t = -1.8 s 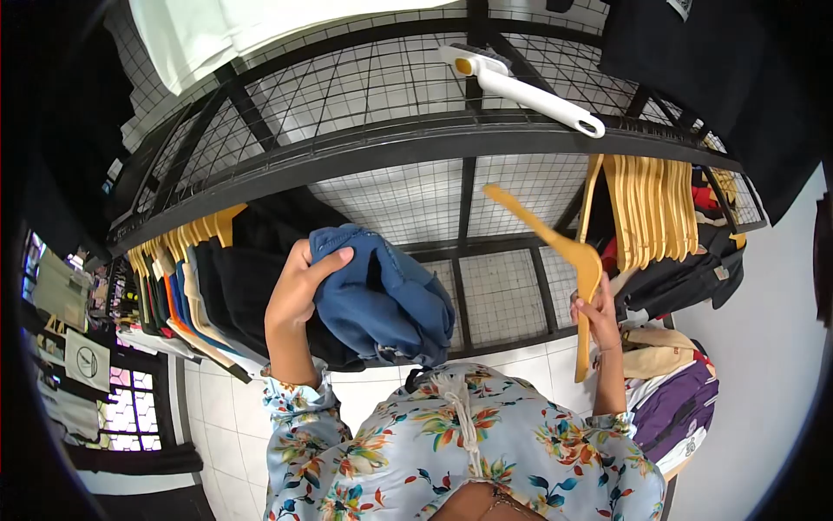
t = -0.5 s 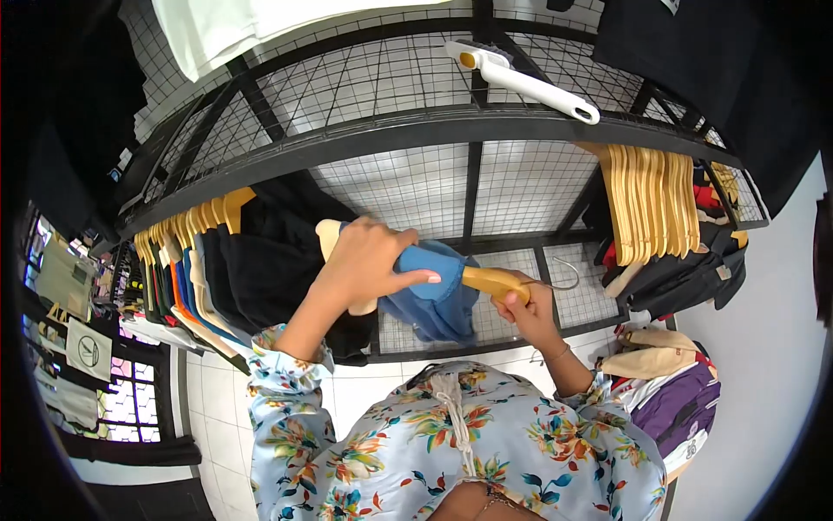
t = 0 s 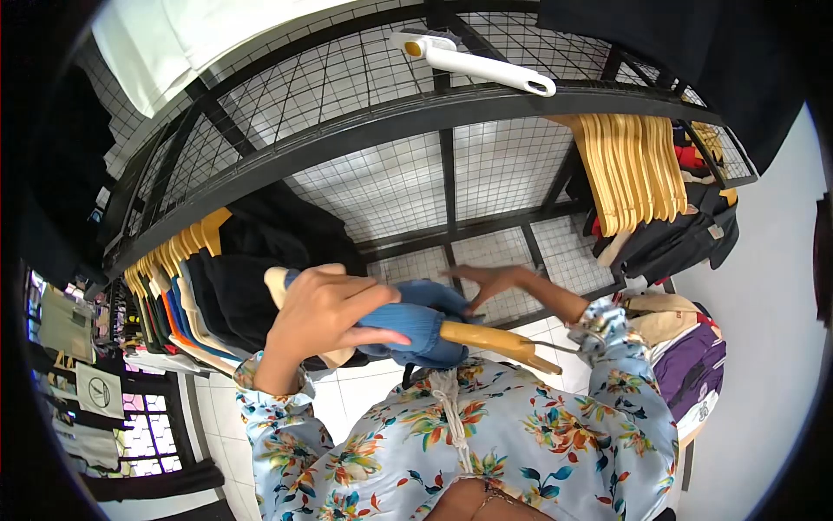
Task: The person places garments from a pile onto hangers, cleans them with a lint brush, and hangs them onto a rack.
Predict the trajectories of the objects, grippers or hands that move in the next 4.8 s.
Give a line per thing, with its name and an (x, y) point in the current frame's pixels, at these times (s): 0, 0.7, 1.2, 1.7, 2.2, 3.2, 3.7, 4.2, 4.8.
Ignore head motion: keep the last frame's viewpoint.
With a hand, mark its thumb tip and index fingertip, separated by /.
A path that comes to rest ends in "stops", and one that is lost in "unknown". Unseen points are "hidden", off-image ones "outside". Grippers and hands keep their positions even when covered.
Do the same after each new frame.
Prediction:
blue varsity jacket with cream sleeves: (406, 326) (408, 305) (411, 249) (425, 264) (438, 260) (395, 223) (404, 246) (405, 237) (400, 231)
wooden hanger: (510, 345) (399, 269) (304, 258) (390, 205) (399, 187) (393, 165) (398, 180) stops
left hand: (404, 346)/(384, 305) (347, 320)/(319, 301) (308, 304)/(283, 298) (361, 261)/(330, 251) (384, 236)/(361, 230) (337, 215)/(339, 192) (326, 255)/(310, 239) (327, 222)/(320, 229) (308, 243)/(297, 239)
right hand: (466, 313)/(445, 282) (473, 236)/(483, 244) (488, 216)/(494, 204) (383, 159)/(425, 159) (400, 119)/(424, 147) (483, 151)/(481, 143) (450, 206)/(454, 174) (522, 219)/(529, 195) (508, 184)/(510, 167)

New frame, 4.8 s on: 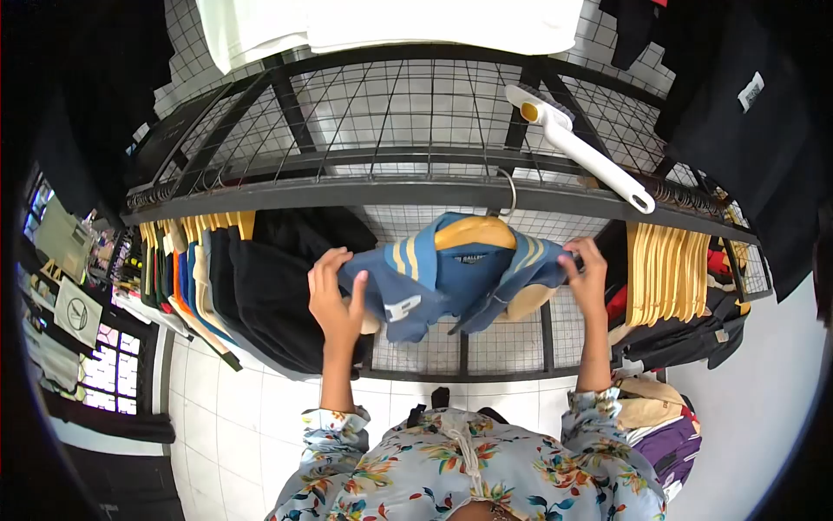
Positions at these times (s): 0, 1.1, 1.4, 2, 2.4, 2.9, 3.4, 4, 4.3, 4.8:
blue varsity jacket with cream sleeves: (456, 284) (502, 321) (453, 292) (467, 252) (470, 268) (451, 279) (442, 326) (453, 327) (455, 329) (461, 330)
left hand: (362, 270)/(351, 262) (420, 312)/(396, 298) (426, 334)/(412, 325) (431, 349)/(429, 346) (440, 361)/(443, 359) (449, 393)/(446, 391) (462, 423)/(461, 422) (482, 426)/(481, 430) (492, 428)/(487, 432) (488, 418)/(490, 426)
right hand: (561, 262)/(568, 246) (577, 307)/(582, 296) (493, 346)/(496, 340) (463, 350)/(461, 346) (484, 341)/(484, 337) (469, 378)/(466, 381) (481, 419)/(483, 424) (489, 419)/(494, 424) stops

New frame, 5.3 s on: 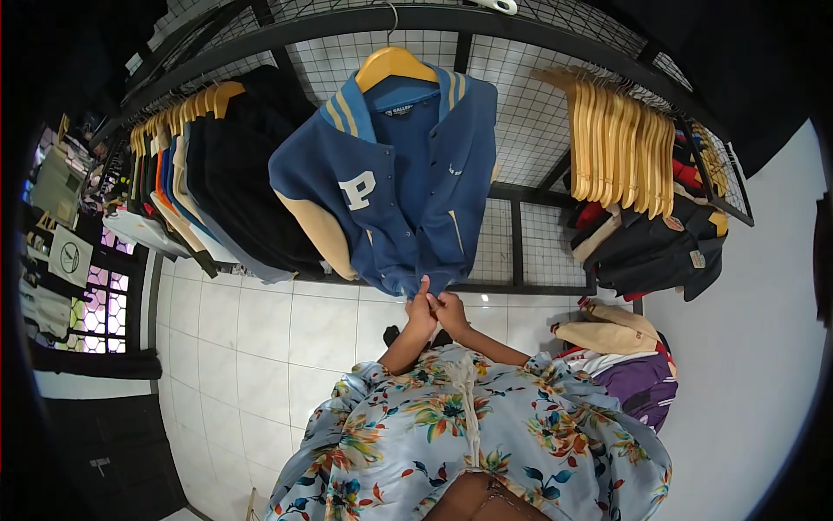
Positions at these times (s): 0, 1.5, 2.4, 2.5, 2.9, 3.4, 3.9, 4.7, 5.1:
blue varsity jacket with cream sleeves: (397, 186) (395, 186) (399, 192) (395, 191) (390, 192) (390, 189) (390, 190) (382, 191) (382, 193)
left hand: (425, 278)/(423, 288) (429, 284)/(435, 292) (442, 301)/(428, 282) (432, 298)/(423, 280) (397, 297)/(394, 290) (380, 292)/(380, 292) (379, 296)/(378, 296) (364, 302)/(361, 308) (365, 305)/(357, 312)
right hand: (430, 295)/(437, 305) (436, 300)/(436, 308) (428, 290)/(440, 293) (425, 287)/(436, 291) (417, 290)/(421, 300) (395, 304)/(388, 296) (392, 284)/(392, 287) (368, 304)/(372, 315) (364, 308)/(369, 319)

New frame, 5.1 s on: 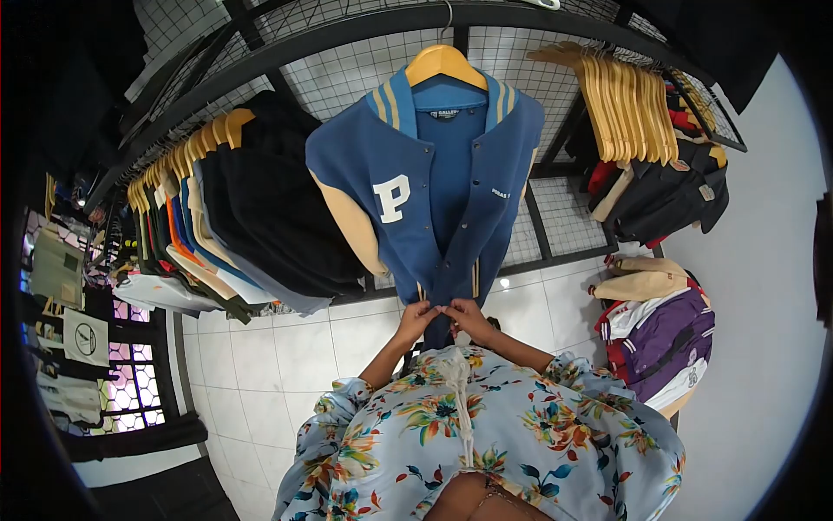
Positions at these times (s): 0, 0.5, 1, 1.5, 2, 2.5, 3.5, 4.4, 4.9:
blue varsity jacket with cream sleeves: (432, 191) (436, 191) (438, 185) (441, 186) (437, 185) (432, 186) (441, 188) (449, 168) (441, 165)
left hand: (441, 305)/(433, 314) (461, 312)/(447, 308) (440, 271)/(439, 269) (433, 267)/(427, 274) (428, 269)/(426, 268) (443, 273)/(440, 265) (452, 286)/(449, 278) (461, 246)/(455, 240) (449, 233)/(444, 228)
right hand: (443, 307)/(448, 317) (439, 270)/(456, 246) (448, 293)/(457, 287) (475, 266)/(480, 267) (464, 270)/(468, 268) (457, 279)/(455, 274) (454, 288)/(459, 299) (472, 236)/(477, 237) (470, 233)/(474, 232)

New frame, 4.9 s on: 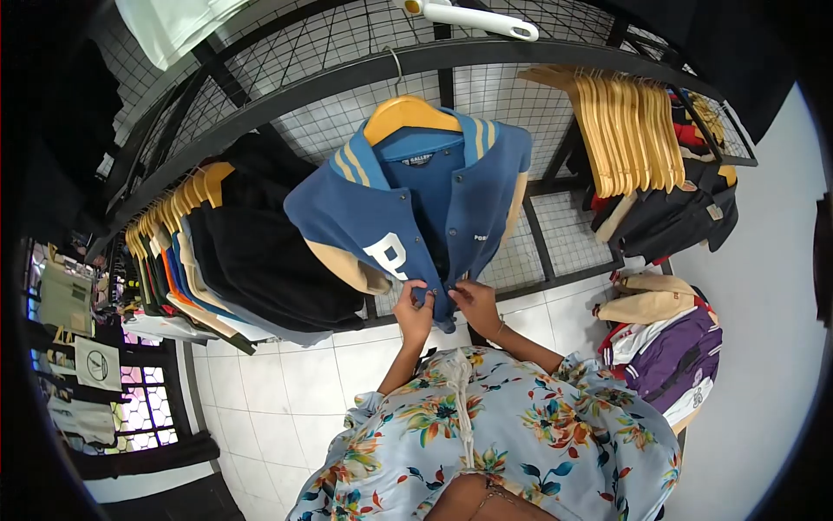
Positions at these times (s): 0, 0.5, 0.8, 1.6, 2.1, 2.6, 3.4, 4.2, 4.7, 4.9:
blue varsity jacket with cream sleeves: (420, 219) (418, 225) (421, 229) (424, 238) (421, 230) (427, 215) (438, 209) (424, 215) (432, 204) (432, 203)
left hand: (432, 291)/(426, 286) (434, 296)/(424, 292) (434, 301)/(425, 297) (430, 315)/(421, 308) (436, 305)/(430, 299) (437, 261)/(413, 256) (451, 256)/(435, 255) (457, 240)/(457, 244) (461, 237)/(454, 243) (461, 238)/(456, 253)
right hand: (453, 291)/(458, 289) (449, 299)/(454, 291) (446, 309)/(448, 305) (437, 316)/(442, 324) (439, 306)/(448, 316) (451, 310)/(456, 308) (479, 239)/(488, 233) (473, 227)/(472, 224) (465, 235)/(467, 237) (464, 238)/(469, 243)

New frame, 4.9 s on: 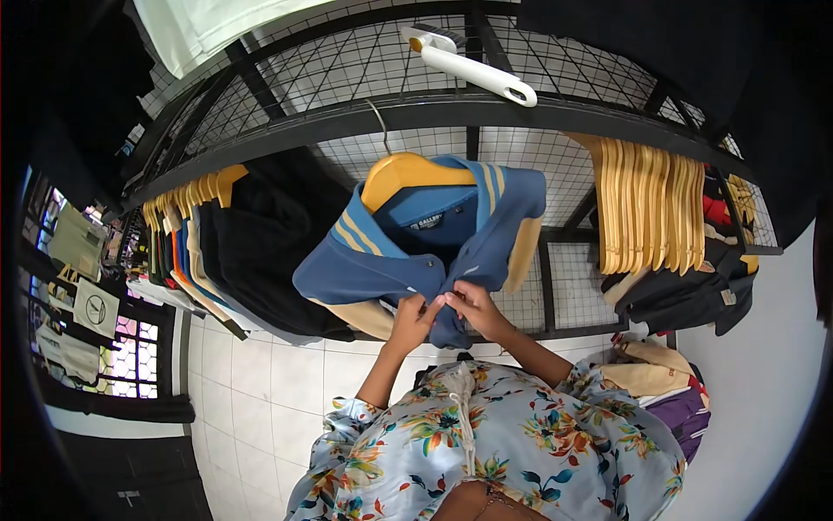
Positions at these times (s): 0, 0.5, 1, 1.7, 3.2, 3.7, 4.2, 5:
blue varsity jacket with cream sleeves: (423, 255) (419, 254) (415, 261) (416, 264) (404, 258) (396, 243) (393, 237) (371, 234)
left hand: (443, 297)/(436, 309) (431, 300)/(428, 311) (436, 313)/(428, 320) (429, 312)/(414, 325) (411, 244)/(394, 227) (314, 262)/(293, 241) (295, 254)/(292, 244) (275, 241)/(277, 233)
right hand: (447, 296)/(452, 302) (438, 299)/(444, 310) (439, 308)/(444, 316) (464, 262)/(463, 254) (433, 262)/(437, 252) (422, 249)/(427, 244) (417, 248)/(415, 240) (507, 194)/(506, 192)

